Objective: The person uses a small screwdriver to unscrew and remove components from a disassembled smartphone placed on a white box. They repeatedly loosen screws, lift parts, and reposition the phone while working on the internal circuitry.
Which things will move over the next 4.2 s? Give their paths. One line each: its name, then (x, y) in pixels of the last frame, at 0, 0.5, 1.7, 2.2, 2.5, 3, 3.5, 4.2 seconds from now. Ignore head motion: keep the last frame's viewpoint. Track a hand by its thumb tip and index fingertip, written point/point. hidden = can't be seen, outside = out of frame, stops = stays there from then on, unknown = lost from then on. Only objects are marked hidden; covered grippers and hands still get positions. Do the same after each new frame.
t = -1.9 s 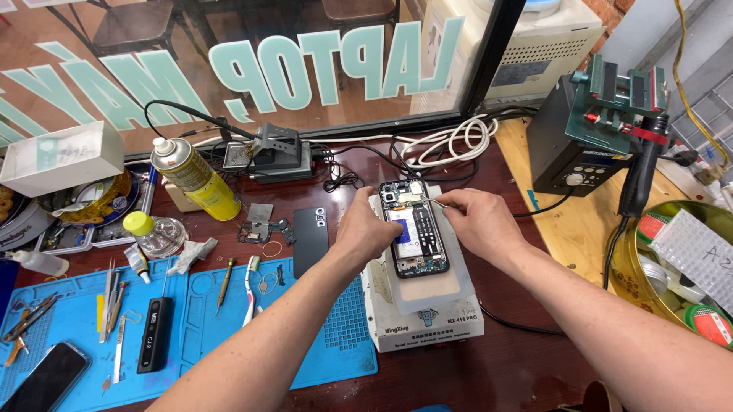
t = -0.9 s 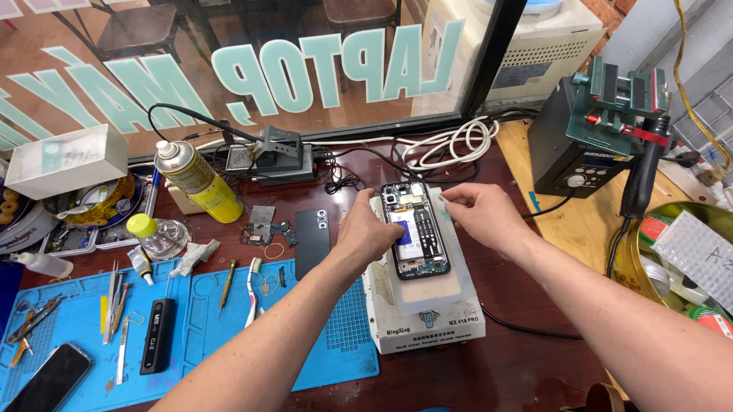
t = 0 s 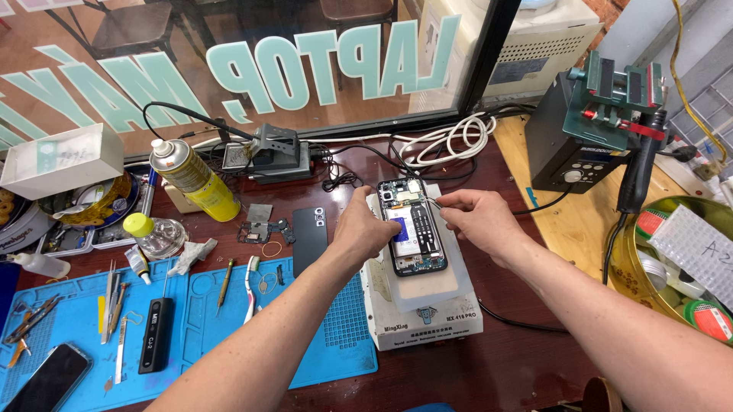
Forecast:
curved silver tweezers: (435, 201) (435, 202) (449, 252) (449, 254) (450, 255) (455, 254) (454, 257) (452, 260)
right hand: (442, 213)/(435, 204) (442, 213)/(434, 204) (452, 260)/(442, 251) (452, 262)/(441, 254) (450, 265)/(443, 255) (464, 260)/(454, 250) (463, 263)/(443, 253) (461, 267)/(444, 256)

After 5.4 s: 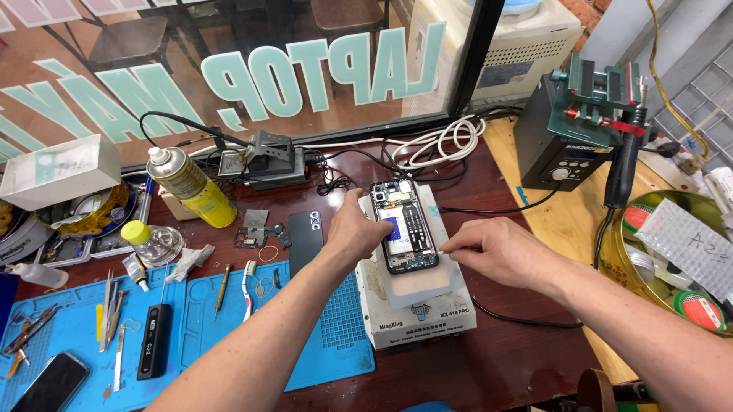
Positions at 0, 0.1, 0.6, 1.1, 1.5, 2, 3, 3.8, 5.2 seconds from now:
curved silver tweezers: (447, 252) (446, 252) (447, 254) (448, 252) (426, 242) (397, 230) (329, 295) (326, 315) (326, 315)
small brass screwdriver: hidden hidden hidden hidden hidden hidden (333, 258) (317, 245) (414, 180)
left hand: (391, 229)/(360, 191) (391, 228)/(361, 191) (389, 229)/(360, 191) (391, 227)/(361, 191) (389, 228)/(360, 195) (399, 245)/(404, 250) (321, 320)/(314, 313) (317, 266)/(315, 276) (410, 244)/(397, 208)
right hand: (455, 256)/(443, 247) (453, 258)/(441, 249) (453, 260)/(443, 252) (452, 257)/(442, 249) (444, 229)/(441, 219) (400, 206)/(400, 206) (413, 195)/(414, 190) (421, 189)/(417, 189) (415, 169)/(413, 160)

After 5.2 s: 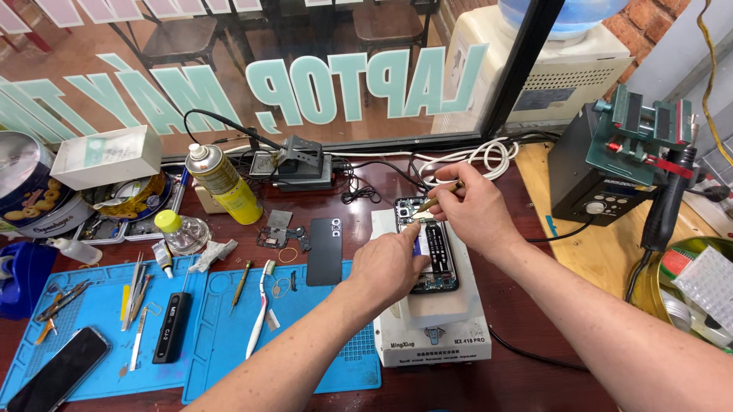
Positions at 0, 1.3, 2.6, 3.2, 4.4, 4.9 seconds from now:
small brass screwdriver: (435, 199) hidden (417, 185) (447, 180) (452, 189) (457, 187)
left hand: (425, 263)/(416, 225) (398, 233)/(387, 225) (391, 224)/(392, 218) (395, 208)/(394, 207) (371, 213)/(372, 207) (371, 216)/(378, 208)
right hand: (437, 188)/(436, 179) (405, 188)/(394, 186) (413, 192)/(398, 186) (444, 173)/(442, 157) (453, 179)/(450, 165) (458, 175)/(457, 163)

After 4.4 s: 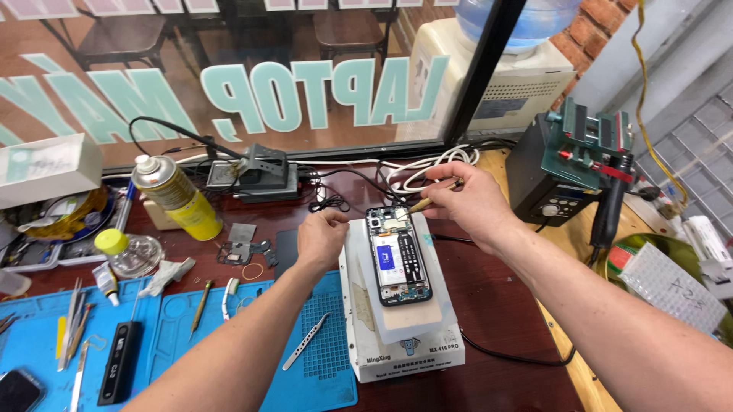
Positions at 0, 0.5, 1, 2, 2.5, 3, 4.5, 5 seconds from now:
opened smartphone with exposed battery: (396, 255) (396, 255) (396, 255) (397, 257) (393, 235) (401, 215) (396, 248) (405, 270)
small brass screwdriver: (428, 200) (433, 198) (432, 198) (474, 304) (484, 298) (476, 284) (472, 237) hidden
left hand: (346, 226)/(346, 219) (346, 229)/(352, 220) (338, 221)/(340, 214) (371, 219)/(372, 213) (347, 209)/(351, 202) (349, 198)/(352, 191) (349, 257)/(358, 265) (393, 315)/(377, 330)
right hand: (429, 191)/(425, 177) (435, 187)/(432, 175) (436, 194)/(431, 171) (432, 269)/(428, 253) (442, 246)/(436, 254) (468, 219)/(459, 245) (419, 204)/(420, 212) (387, 211)/(388, 208)

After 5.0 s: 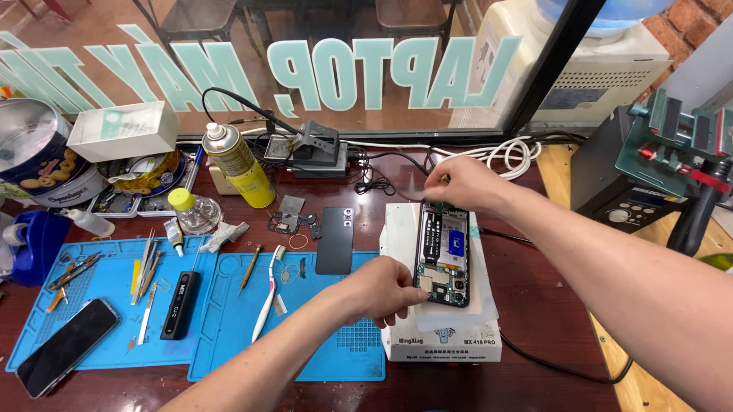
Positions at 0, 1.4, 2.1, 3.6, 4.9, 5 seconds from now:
small brass screwdriver: hidden (459, 190) (458, 190) hidden (458, 171) (458, 171)
left hand: (426, 296)/(408, 308) (430, 225)/(413, 197) (430, 224)/(410, 197) (426, 217)/(419, 199) (384, 217)/(385, 212) (385, 220)/(385, 215)
right hand: (431, 193)/(432, 191) (459, 178)/(455, 168) (458, 180)/(453, 167) (431, 177)/(424, 172) (460, 160)/(458, 148) (459, 161)/(457, 150)

